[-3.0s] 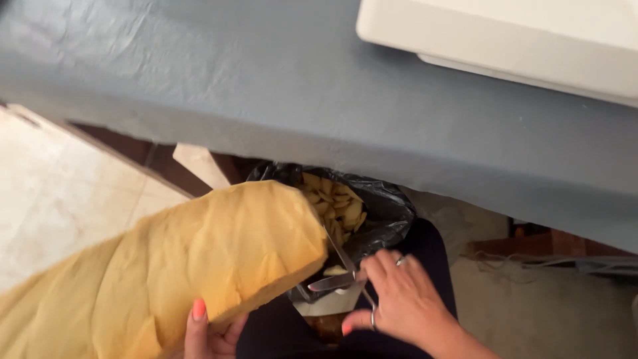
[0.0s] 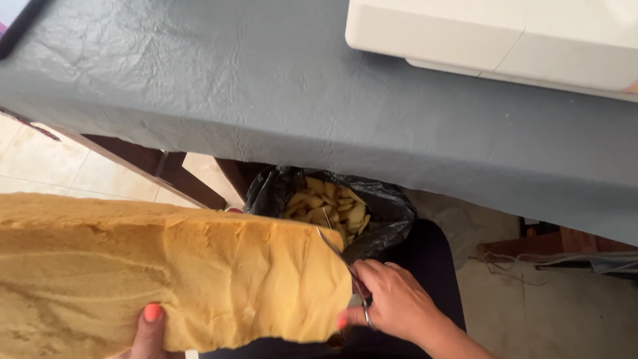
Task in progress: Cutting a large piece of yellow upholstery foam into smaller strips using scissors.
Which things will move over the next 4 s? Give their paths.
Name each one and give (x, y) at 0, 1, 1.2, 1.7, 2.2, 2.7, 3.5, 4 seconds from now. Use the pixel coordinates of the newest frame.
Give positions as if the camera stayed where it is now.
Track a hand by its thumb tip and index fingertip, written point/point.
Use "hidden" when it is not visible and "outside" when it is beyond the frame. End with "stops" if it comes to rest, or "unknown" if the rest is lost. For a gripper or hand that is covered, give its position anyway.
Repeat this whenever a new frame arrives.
large yellow foam piece: (150, 274) (157, 270) (157, 271) (167, 263) (170, 263) (164, 264) (167, 266) (160, 276)
left hand: (157, 302)/(128, 275) (179, 293)/(135, 266) (177, 295)/(130, 269) (178, 293)/(151, 264) (185, 285)/(156, 258) (170, 292)/(170, 276) (175, 292)/(174, 277) (172, 301)/(148, 272)
right hand: (336, 326)/(364, 289) (339, 327)/(368, 294) (341, 320)/(368, 304) (355, 329)/(368, 285) (351, 316)/(376, 296) (369, 328)/(373, 308) (354, 321)/(376, 304) (348, 331)/(361, 310)

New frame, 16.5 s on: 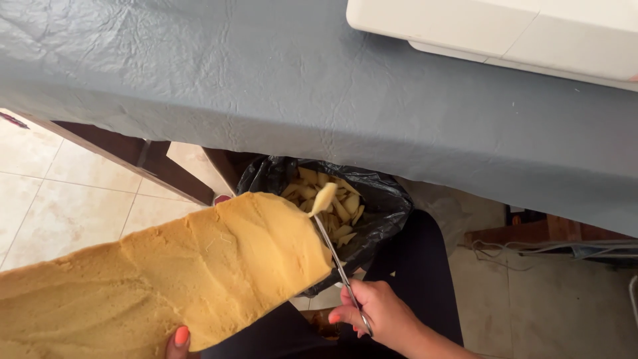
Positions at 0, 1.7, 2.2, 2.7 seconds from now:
large yellow foam piece: hidden (124, 331) (156, 280) (116, 313)
metal scissors: (342, 271) (339, 247) (331, 256) (339, 247)
right hand: (327, 317)/(352, 315) (314, 280)/(310, 268) (294, 305)/(284, 273) (303, 299)/(299, 254)

